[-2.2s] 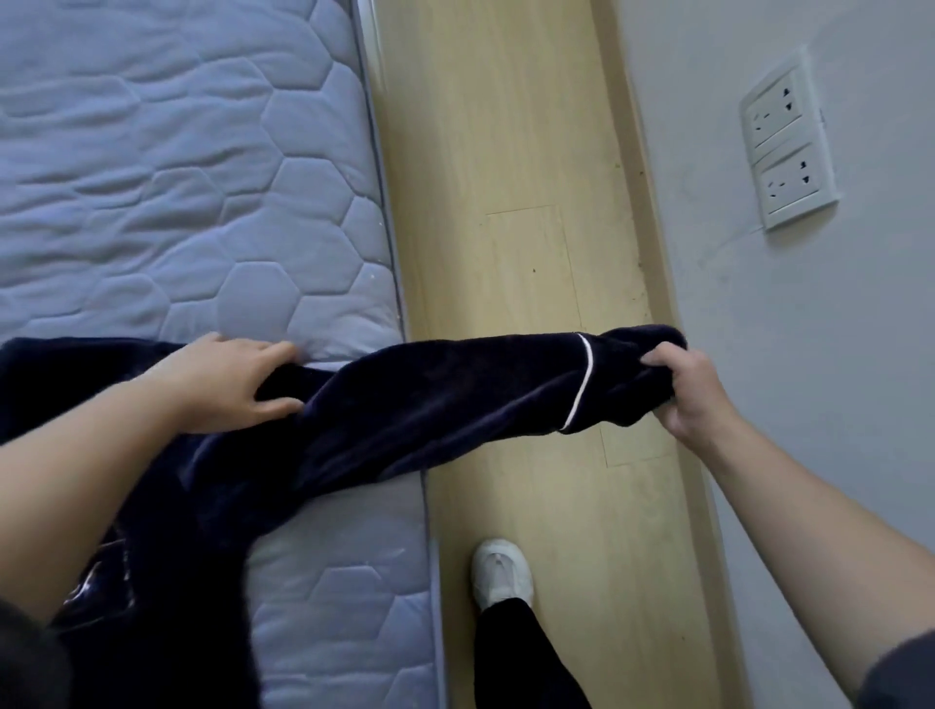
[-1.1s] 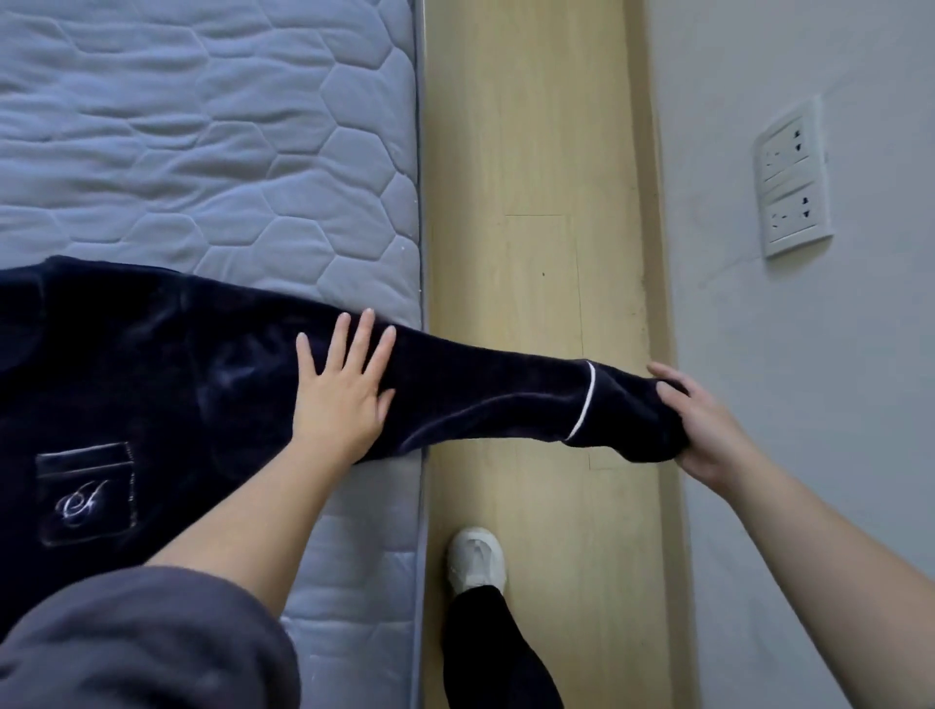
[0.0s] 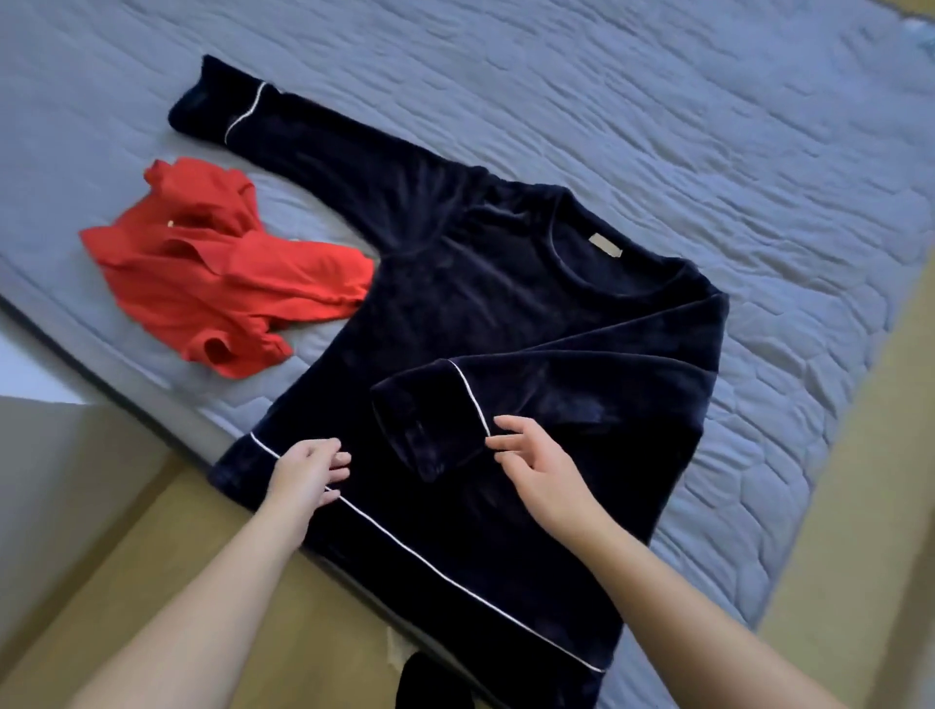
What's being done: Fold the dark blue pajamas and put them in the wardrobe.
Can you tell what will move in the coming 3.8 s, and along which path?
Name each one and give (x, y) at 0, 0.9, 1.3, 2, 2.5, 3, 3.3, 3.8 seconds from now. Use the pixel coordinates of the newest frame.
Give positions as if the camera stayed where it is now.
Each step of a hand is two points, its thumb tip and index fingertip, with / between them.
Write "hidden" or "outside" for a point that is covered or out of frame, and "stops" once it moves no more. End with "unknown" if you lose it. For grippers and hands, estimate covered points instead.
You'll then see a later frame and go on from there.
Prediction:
dark blue pajama top: (475, 387) (500, 381) (495, 384) (499, 381) (498, 380) (514, 357) (494, 385) (485, 392)
left hand: (337, 440)/(345, 447) (420, 430)/(396, 433) (438, 453)/(440, 454) (426, 434)/(407, 435) (441, 395)/(445, 389) (543, 411)/(526, 363) (464, 458)/(453, 411) (335, 410)/(334, 385)
right hand: (504, 455)/(488, 418) (690, 426)/(702, 371) (727, 458)/(728, 447) (712, 453)/(716, 429) (688, 353)/(692, 339) (612, 401)/(617, 357) (679, 422)/(716, 400) (523, 428)/(536, 377)

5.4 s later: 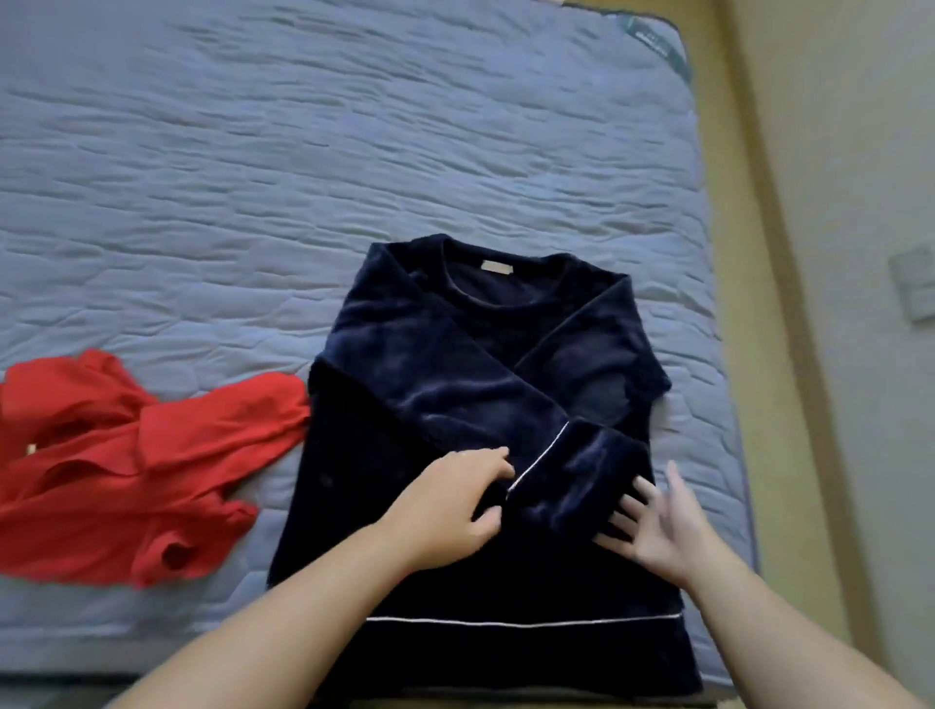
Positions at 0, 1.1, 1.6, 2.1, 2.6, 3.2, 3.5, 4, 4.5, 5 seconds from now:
dark blue pajama top: (482, 439) (483, 446) (498, 462) (532, 524) (504, 404) (486, 407) (492, 496) (486, 510) (489, 498) (487, 496)
left hand: (497, 508)/(515, 471) (309, 609)/(283, 634) (274, 699)/(262, 705) (227, 584)/(254, 586) (432, 435)/(409, 391) (391, 471)/(421, 432) (366, 571)/(412, 523) (372, 405)/(375, 381) (349, 355)/(344, 347) (358, 377)/(350, 346)
right hand: (663, 465)/(617, 468) (636, 603)/(674, 602) (695, 674)/(704, 676) (783, 590)/(778, 574) (618, 469)/(633, 428) (610, 493)/(584, 451) (633, 600)/(591, 555) (619, 452)/(622, 416) (673, 431)/(693, 430) (633, 442)/(655, 401)

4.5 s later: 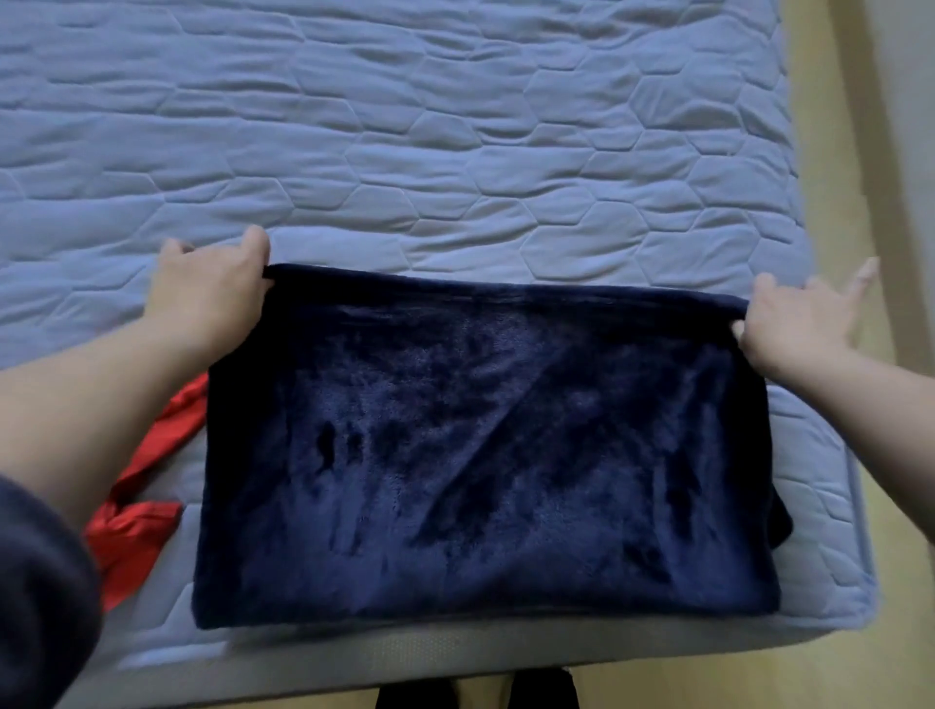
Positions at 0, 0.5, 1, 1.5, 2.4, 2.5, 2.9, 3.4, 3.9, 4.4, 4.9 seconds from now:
dark blue pajama top: (489, 446) (488, 441) (489, 437) (474, 453) (396, 164) outside (512, 437) (517, 447) (514, 422) (518, 434) (512, 435)
left hand: (255, 276)/(241, 265) (275, 306)/(254, 262) (384, 406)/(383, 352) (329, 591)/(292, 549) unknown
right hand: (743, 316)/(773, 311) (684, 341)/(713, 278) (543, 379)/(549, 329) (498, 336)/(506, 279) outside outside (655, 539)/(635, 500) (615, 384)/(603, 391) (626, 395)/(641, 386) (512, 414)/(527, 345) (561, 417)/(592, 355)

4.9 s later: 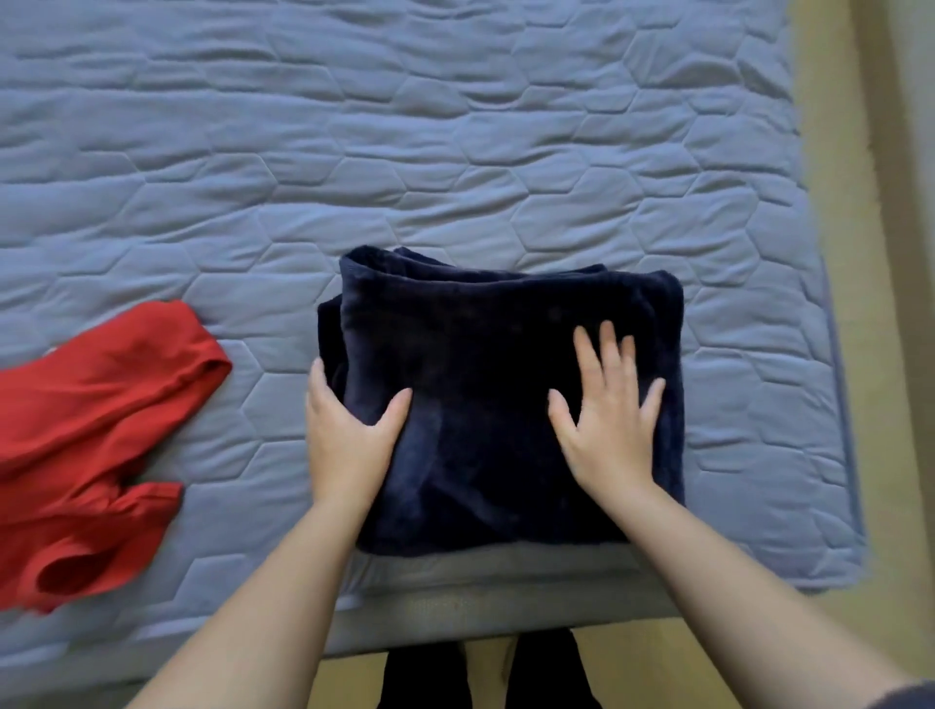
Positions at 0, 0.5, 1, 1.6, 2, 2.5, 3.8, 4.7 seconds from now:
dark blue pajama top: (504, 409) (517, 430) outside hidden hidden hidden hidden hidden
left hand: (404, 389)/(331, 353) (343, 427)/(340, 429) unknown
right hand: (553, 390)/(583, 327) (680, 427)/(664, 397) unknown

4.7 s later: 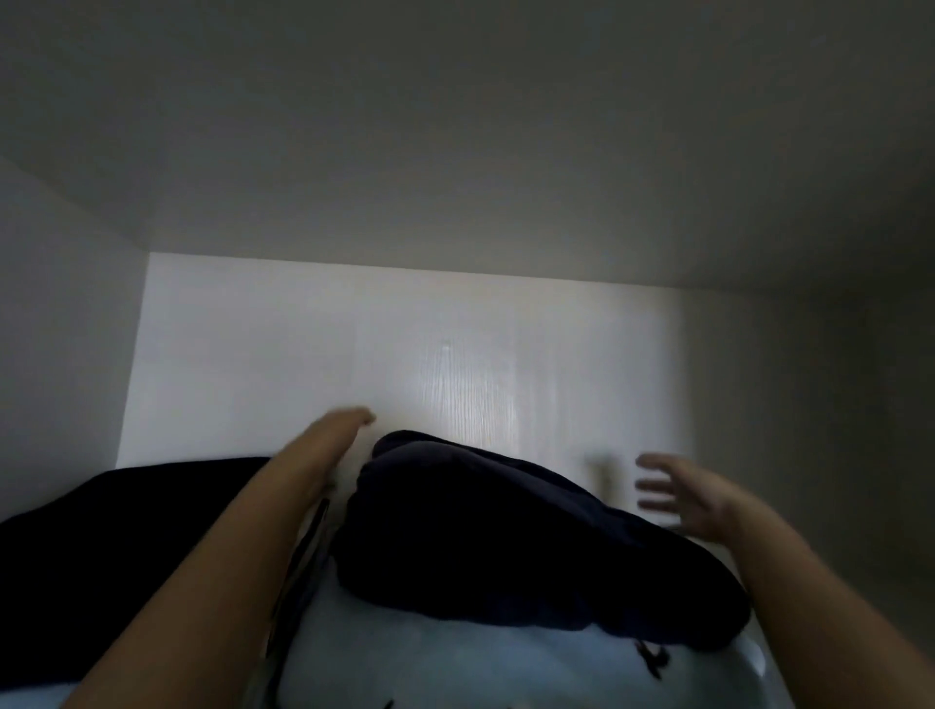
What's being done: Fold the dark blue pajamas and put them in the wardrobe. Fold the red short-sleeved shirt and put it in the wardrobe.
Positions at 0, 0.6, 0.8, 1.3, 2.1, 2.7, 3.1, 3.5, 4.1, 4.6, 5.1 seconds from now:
dark blue pajama top: (519, 544) (495, 559) (523, 564) hidden hidden hidden hidden hidden hidden hidden hidden
left hand: (378, 418)/(380, 421) (459, 495)/(418, 509) (428, 458)/(406, 489) unknown
right hand: (626, 465)/(620, 460) (571, 530)/(586, 529) (652, 534)/(664, 533) unknown

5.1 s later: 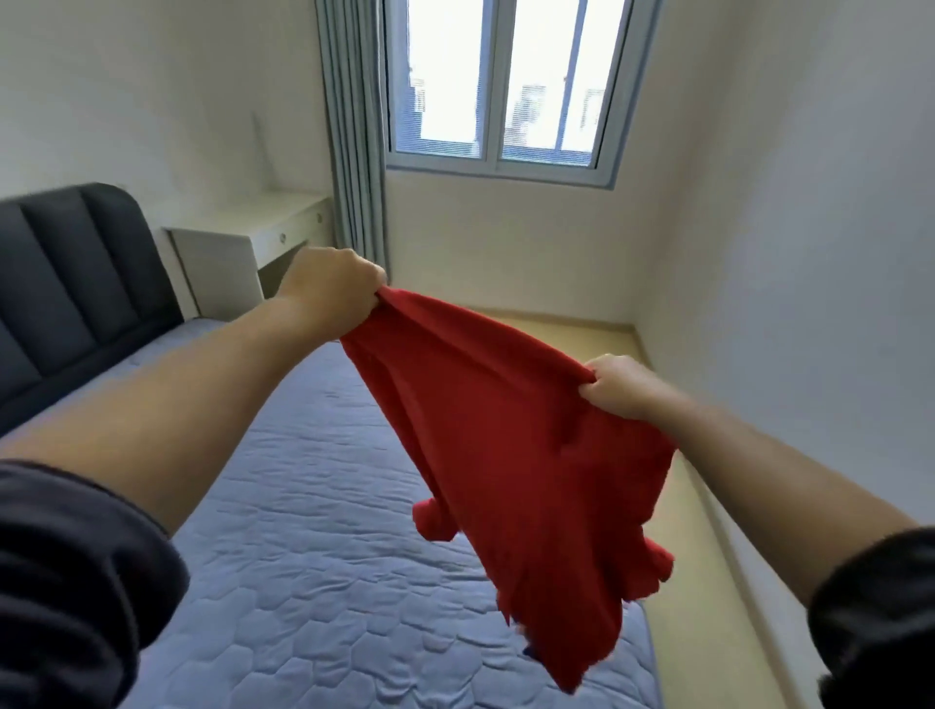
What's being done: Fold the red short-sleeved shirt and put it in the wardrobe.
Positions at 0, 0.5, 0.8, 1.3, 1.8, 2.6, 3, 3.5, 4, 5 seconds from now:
red short-sleeved polo shirt: (526, 460) (470, 482) (448, 416) (433, 421) (454, 478) (479, 436) (456, 648) (457, 652) (460, 647) (463, 631)
left hand: (369, 277)/(360, 295) (379, 328)/(386, 332) (474, 323)/(508, 325) (423, 306)/(416, 329) (387, 395)/(371, 392) (391, 452)/(401, 455) outside (405, 662)/(405, 653) (460, 605)/(457, 576) (461, 610)/(457, 581)
right hand: (585, 390)/(579, 400) (574, 454)/(554, 463) (506, 370)/(524, 317) (456, 314)/(463, 315) (576, 355)/(589, 357) (588, 488)/(571, 482) outside (523, 693)/(524, 684) (561, 592)/(580, 599) (531, 578)/(530, 563)

